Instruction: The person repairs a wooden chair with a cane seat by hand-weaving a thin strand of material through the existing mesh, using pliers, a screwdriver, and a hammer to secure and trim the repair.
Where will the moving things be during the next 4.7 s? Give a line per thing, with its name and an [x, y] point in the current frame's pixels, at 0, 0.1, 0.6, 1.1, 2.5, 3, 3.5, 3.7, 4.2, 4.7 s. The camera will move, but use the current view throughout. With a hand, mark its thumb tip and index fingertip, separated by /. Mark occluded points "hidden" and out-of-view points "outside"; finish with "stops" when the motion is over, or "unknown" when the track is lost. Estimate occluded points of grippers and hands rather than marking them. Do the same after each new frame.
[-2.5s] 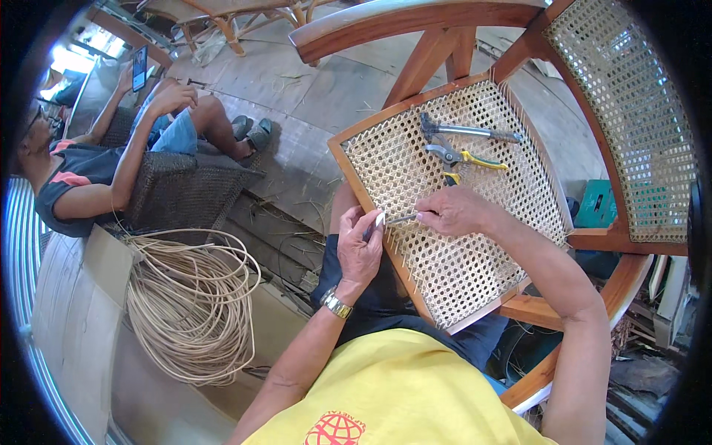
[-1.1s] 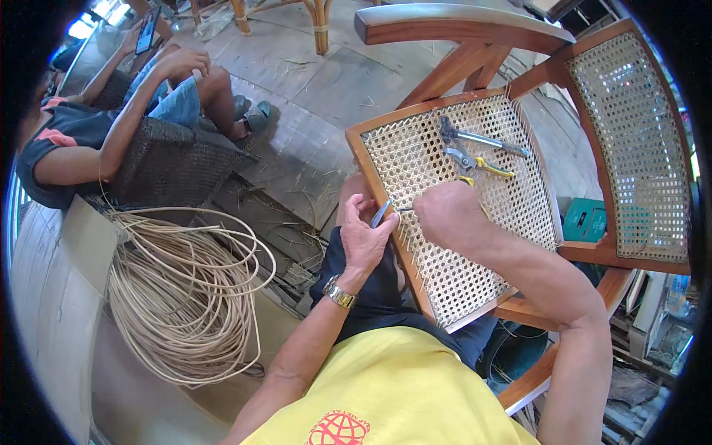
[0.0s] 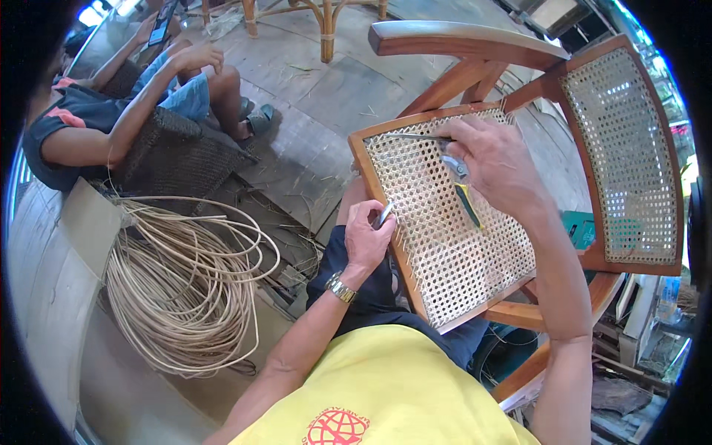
screwdriver with black and yellow handle: [428, 138] [441, 171] [409, 207] stops
right hand: [446, 161]/[448, 151] [447, 174]/[448, 169] [421, 203]/[425, 200] [421, 209]/[427, 208] [420, 203]/[427, 202] [418, 202]/[425, 200] [418, 203]/[422, 203] stops

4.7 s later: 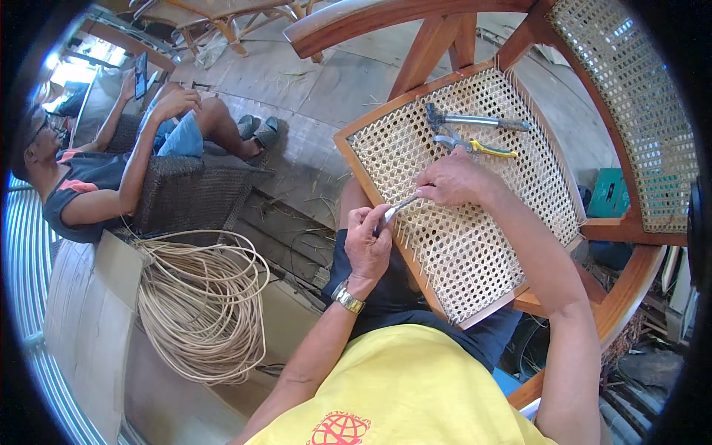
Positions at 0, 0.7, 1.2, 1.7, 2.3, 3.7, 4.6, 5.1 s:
screwdriver with black and yellow handle: [409, 199] [412, 179] [407, 182] [406, 185] [397, 215] [408, 206] [427, 214] [427, 214]
small knife with pale handle: [384, 220] [383, 207] [383, 214] [379, 208] [374, 190] [377, 216] [388, 205] [382, 206]
left hand: [391, 220]/[386, 207] [390, 213]/[386, 204] [390, 217]/[388, 205] [388, 214]/[387, 202] [384, 198]/[378, 185] [387, 216]/[385, 206] [388, 210]/[382, 208] [391, 209]/[380, 217]
right hand: [419, 194]/[428, 193] [426, 177]/[434, 178] [427, 183]/[436, 183] [425, 185]/[435, 187] [424, 190]/[433, 188] [420, 203]/[429, 198] [400, 227]/[409, 203] [407, 211]/[407, 206]

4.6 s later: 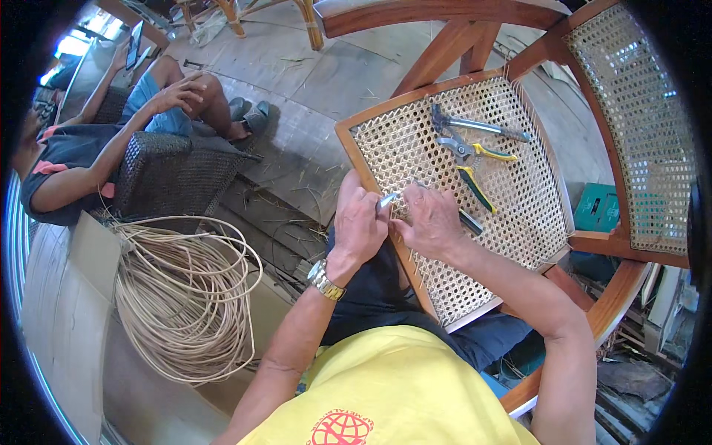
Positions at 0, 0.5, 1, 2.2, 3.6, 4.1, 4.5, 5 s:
small knife with pale handle: [385, 201] [378, 202] [383, 197] [377, 210] [394, 248] [397, 253] [399, 253] [374, 204]
left hand: [385, 207]/[378, 204] [387, 206]/[375, 213] [387, 202]/[377, 205] [385, 212]/[379, 209] [390, 244]/[393, 236] [393, 248]/[395, 239] [393, 246]/[395, 239] [384, 208]/[376, 209]
right hand: [396, 225]/[407, 201] [404, 209]/[406, 204] [400, 202]/[403, 200] [416, 213]/[414, 202] [414, 200]/[410, 195] [399, 224]/[403, 217] [397, 224]/[402, 207] [408, 209]/[410, 202]

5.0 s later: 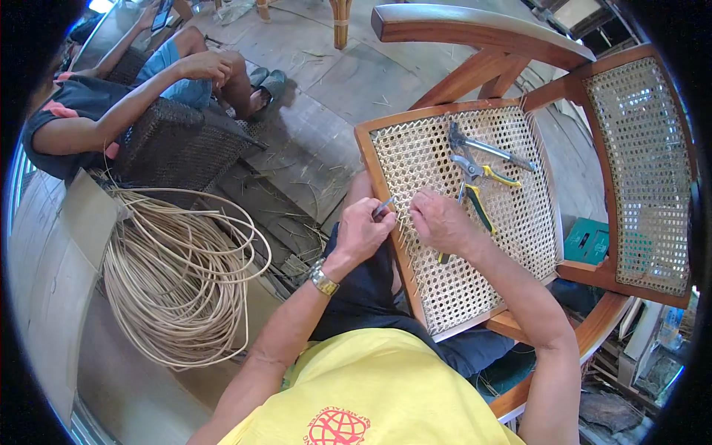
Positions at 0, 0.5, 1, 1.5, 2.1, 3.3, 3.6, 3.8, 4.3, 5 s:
small knife with pale handle: [382, 208] [386, 207] [384, 216] [385, 210] [386, 214] [387, 215] [387, 216] [387, 215] [392, 214] [417, 233]
left hand: [391, 214]/[382, 213] [394, 210]/[386, 210] [391, 216]/[390, 208] [396, 215]/[392, 212] [393, 216]/[391, 214] [394, 217]/[389, 209] [395, 216]/[389, 209] [394, 217]/[389, 209] [397, 217]/[390, 209] [404, 198]/[420, 194]
right hand: [414, 218]/[417, 211] [409, 223]/[413, 216] [405, 224]/[409, 217] [402, 225]/[407, 222] [408, 223]/[408, 220] [407, 219]/[412, 220] [407, 217]/[412, 218] [409, 218]/[412, 216] [411, 217]/[412, 215] [408, 228]/[401, 231]

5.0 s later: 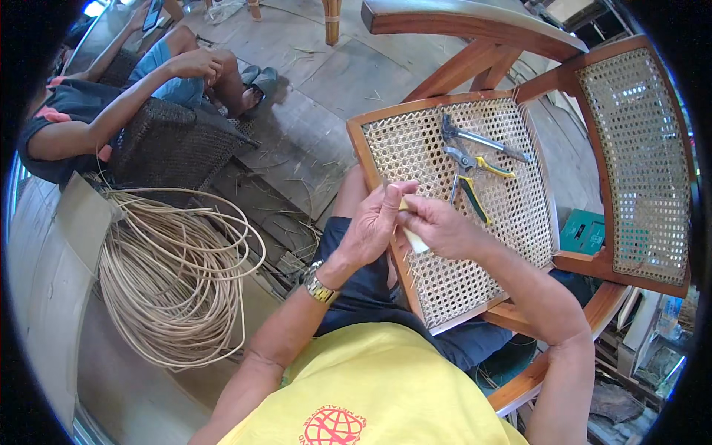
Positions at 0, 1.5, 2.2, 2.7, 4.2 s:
small knife with pale handle: [408, 226] [401, 211] [402, 212] [403, 210] [426, 155]
left hand: [394, 191]/[410, 186] [383, 211]/[402, 185] [386, 211]/[402, 188] [389, 210]/[408, 189] [385, 209]/[385, 199]
right hand: [399, 221]/[393, 225] [406, 222]/[410, 218] [404, 218]/[410, 223] [409, 219]/[417, 218] [427, 162]/[430, 165]

